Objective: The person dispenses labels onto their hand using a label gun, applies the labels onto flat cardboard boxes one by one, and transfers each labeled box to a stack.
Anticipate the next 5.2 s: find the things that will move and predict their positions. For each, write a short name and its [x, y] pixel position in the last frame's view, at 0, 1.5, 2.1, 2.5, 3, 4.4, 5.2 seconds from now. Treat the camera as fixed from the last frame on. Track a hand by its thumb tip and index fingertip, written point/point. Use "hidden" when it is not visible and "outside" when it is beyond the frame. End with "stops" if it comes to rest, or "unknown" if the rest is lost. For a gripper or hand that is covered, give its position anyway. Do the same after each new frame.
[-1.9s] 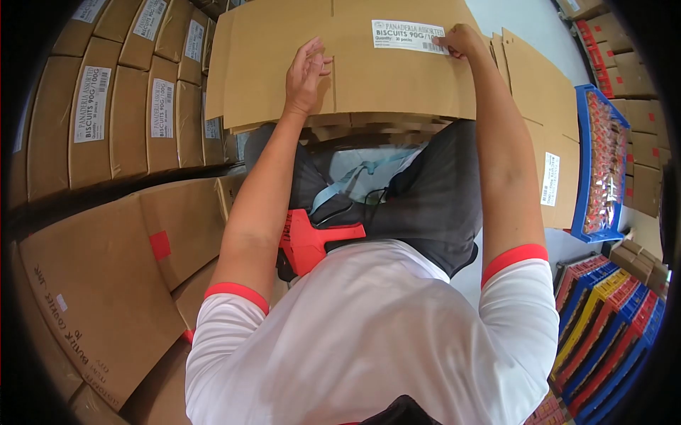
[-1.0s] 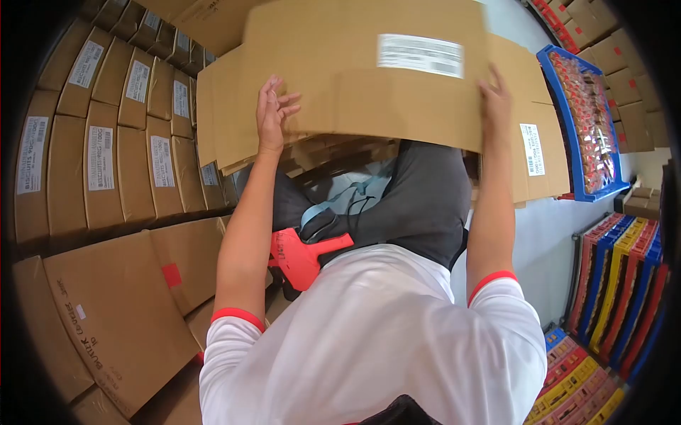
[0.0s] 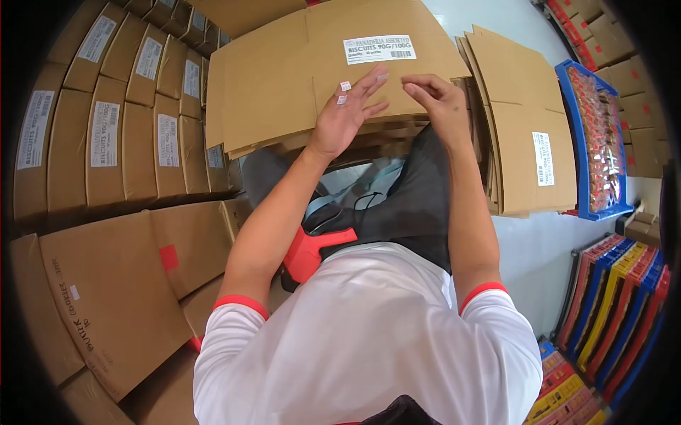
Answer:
flat cardboard box: [325, 69] [325, 69] [321, 69] [422, 62] [535, 115] [528, 100] [528, 100]
left hand: [339, 83]/[383, 69] [315, 90]/[306, 73] unknown
right hand: [408, 87]/[407, 79] [398, 48]/[408, 53] [426, 47]/[435, 53] [532, 111]/[542, 99] [547, 205]/[552, 202] [413, 26]/[417, 30] [403, 28]/[416, 31]

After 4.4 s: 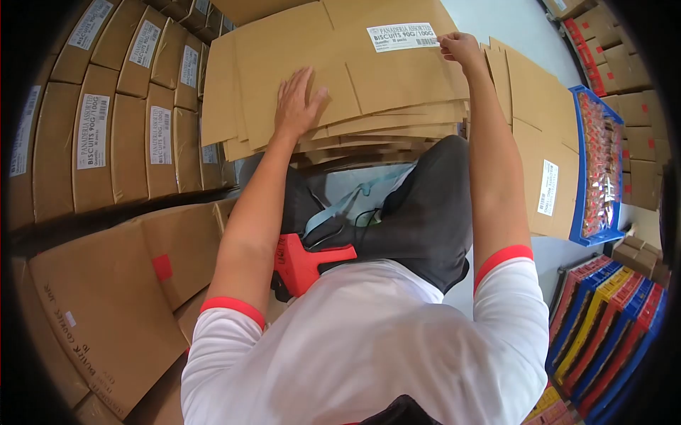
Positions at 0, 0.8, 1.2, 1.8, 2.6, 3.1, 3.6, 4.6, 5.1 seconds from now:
flat cardboard box: [340, 64] [340, 64] [345, 64] [525, 102] [543, 139] stops
flat cardboard box: hidden hidden hidden [334, 63] [334, 63] [334, 63] [334, 63] [333, 63] [488, 80]
left hand: [326, 89]/[309, 67] [325, 91]/[312, 72] [324, 91]/[310, 71] [299, 75]/[298, 59] [391, 129]/[416, 78] [352, 83]/[353, 62] [315, 91]/[301, 69] [317, 92]/[304, 70] [234, 101]/[209, 90]
right hand: [436, 37]/[439, 42] [423, 36]/[436, 41] [452, 41]/[464, 46] [572, 204]/[580, 200] [439, 126]/[425, 114] [380, 96]/[379, 96] [418, 35]/[421, 40] [453, 45]/[462, 49] [565, 160]/[577, 155]

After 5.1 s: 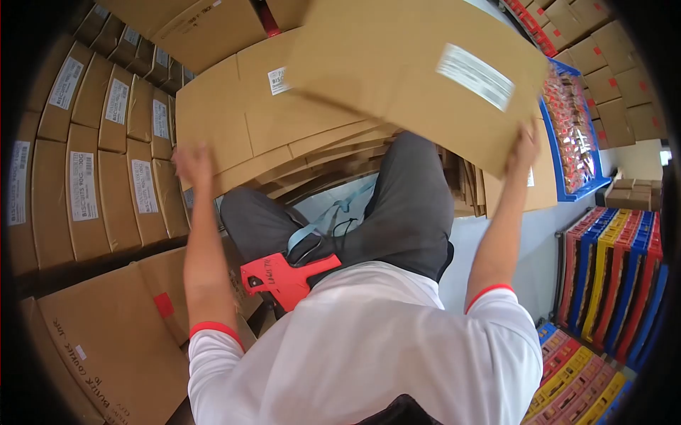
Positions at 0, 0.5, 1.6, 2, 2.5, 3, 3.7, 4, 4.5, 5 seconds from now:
flat cardboard box: [420, 69] [502, 124] [459, 118] stops
red label gun: [279, 280] [279, 280] [274, 278] [354, 205] [330, 206] [337, 197] [334, 191] [324, 192] [319, 223] [329, 222]
left hand: [205, 144]/[181, 138] [216, 154]/[196, 151] [198, 231]/[205, 224] [166, 214]/[193, 174] [173, 198]/[211, 152] [176, 197]/[214, 156] [163, 220]/[215, 163] [190, 210]/[253, 165] [212, 211]/[249, 131] [209, 213]/[250, 128]
right hand: [520, 122]/[531, 113] [528, 212]/[535, 212] [310, 270]/[289, 257] [325, 231]/[319, 197] [317, 235]/[322, 218] [320, 232]/[322, 212] [316, 225]/[321, 204] [315, 227]/[317, 203] [313, 267]/[308, 239] [317, 265]/[312, 238]

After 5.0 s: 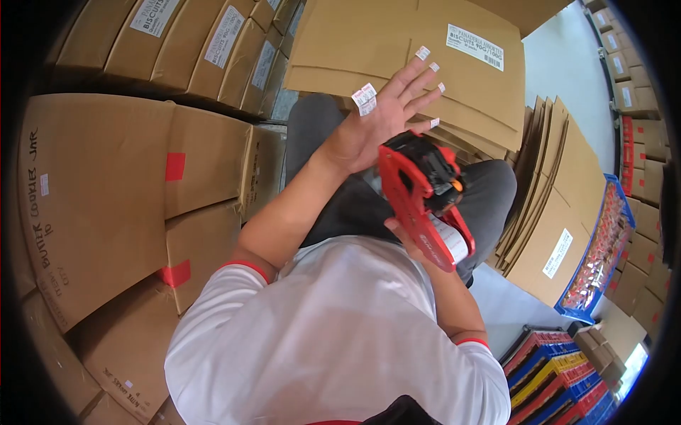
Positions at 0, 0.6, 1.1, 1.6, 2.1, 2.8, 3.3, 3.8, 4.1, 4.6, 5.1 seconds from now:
red label gun: [426, 197] [449, 175] [447, 170] [439, 168] [328, 205] [313, 219] [313, 219] [313, 219] [308, 216] [316, 214] [316, 214]
left hand: [362, 107]/[426, 59] [338, 107]/[399, 53] [305, 95]/[373, 35] [298, 96]/[360, 28] [222, 81]/[288, 5] [297, 81]/[357, 51] [321, 76]/[377, 53] [293, 64]/[342, 31] [244, 64]/[292, 24] [272, 10]/outside [314, 16]/[341, 18]
right hand: [378, 225]/[388, 195] [399, 194]/[407, 175] [393, 191]/[406, 174] [387, 190]/[399, 174] [360, 223]/[360, 198] [410, 146]/[413, 136] [421, 114]/[421, 108] [422, 133]/[433, 118] [353, 216]/[350, 174] [370, 211]/[376, 166] [509, 68]/[507, 72]

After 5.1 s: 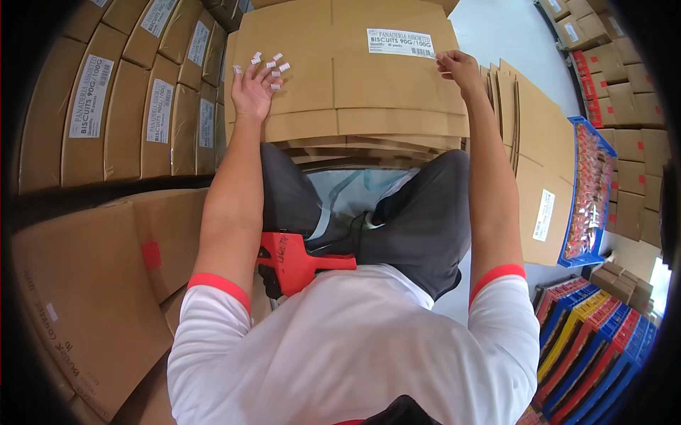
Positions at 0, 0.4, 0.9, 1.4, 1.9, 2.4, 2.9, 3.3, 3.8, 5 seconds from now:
flat cardboard box: [340, 60] [340, 60] [340, 60] [340, 58] [405, 72] [544, 163] stops
left hand: [232, 68]/[259, 60] [231, 71]/[259, 59] [230, 71]/[260, 59] [233, 71]/[262, 59] [233, 75]/[267, 61] [262, 56]/[300, 41] [326, 71]/[383, 17] [309, 73]/[365, 28] [249, 70]/[279, 61] [253, 68]/[280, 64]
right hand: [438, 54]/[438, 59] [425, 44]/[429, 50] [417, 45]/[429, 53] [450, 54]/[458, 61] [507, 128]/[507, 125] [542, 258]/[548, 258] [450, 118]/[447, 113] [393, 87]/[394, 84] [431, 62]/[431, 68] [460, 70]/[465, 71]

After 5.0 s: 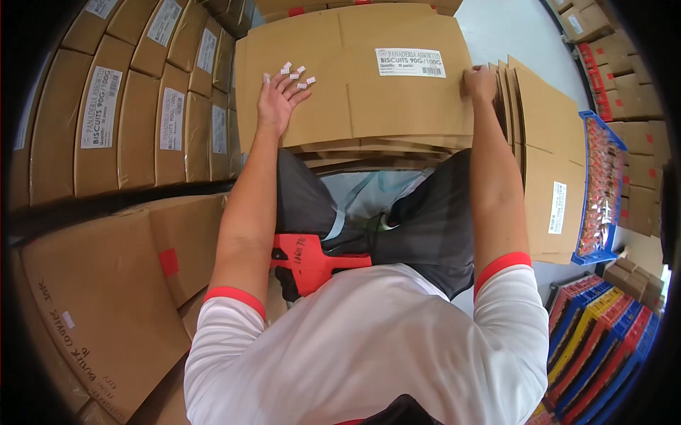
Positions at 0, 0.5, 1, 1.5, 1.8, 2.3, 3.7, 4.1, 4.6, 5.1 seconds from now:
flat cardboard box: [349, 79] [417, 82] [556, 162] [555, 158] [555, 158] [555, 158] [555, 158] [555, 158] hidden hidden
flat cardboard box: hidden [347, 70] [347, 70] [347, 70] [347, 70] [347, 70] [338, 73] [389, 78] [568, 171] [567, 193]
left hand: [264, 75]/[290, 70] [249, 84]/[279, 68] [272, 75]/[301, 68] [304, 79]/[355, 61] [303, 92]/[351, 66] [276, 69]/[299, 64] [270, 72]/[297, 69] [256, 78]/[291, 67] [282, 70]/[314, 64] [336, 76]/[389, 49]
right hand: [469, 68]/[474, 70] [540, 127]/[548, 118] [552, 259]/[556, 260] [488, 138]/[486, 132] [397, 102]/[397, 95] [427, 55]/[424, 58] [441, 54]/[451, 60] [510, 106]/[509, 108] [570, 272]/[578, 273] [497, 141]/[494, 135]

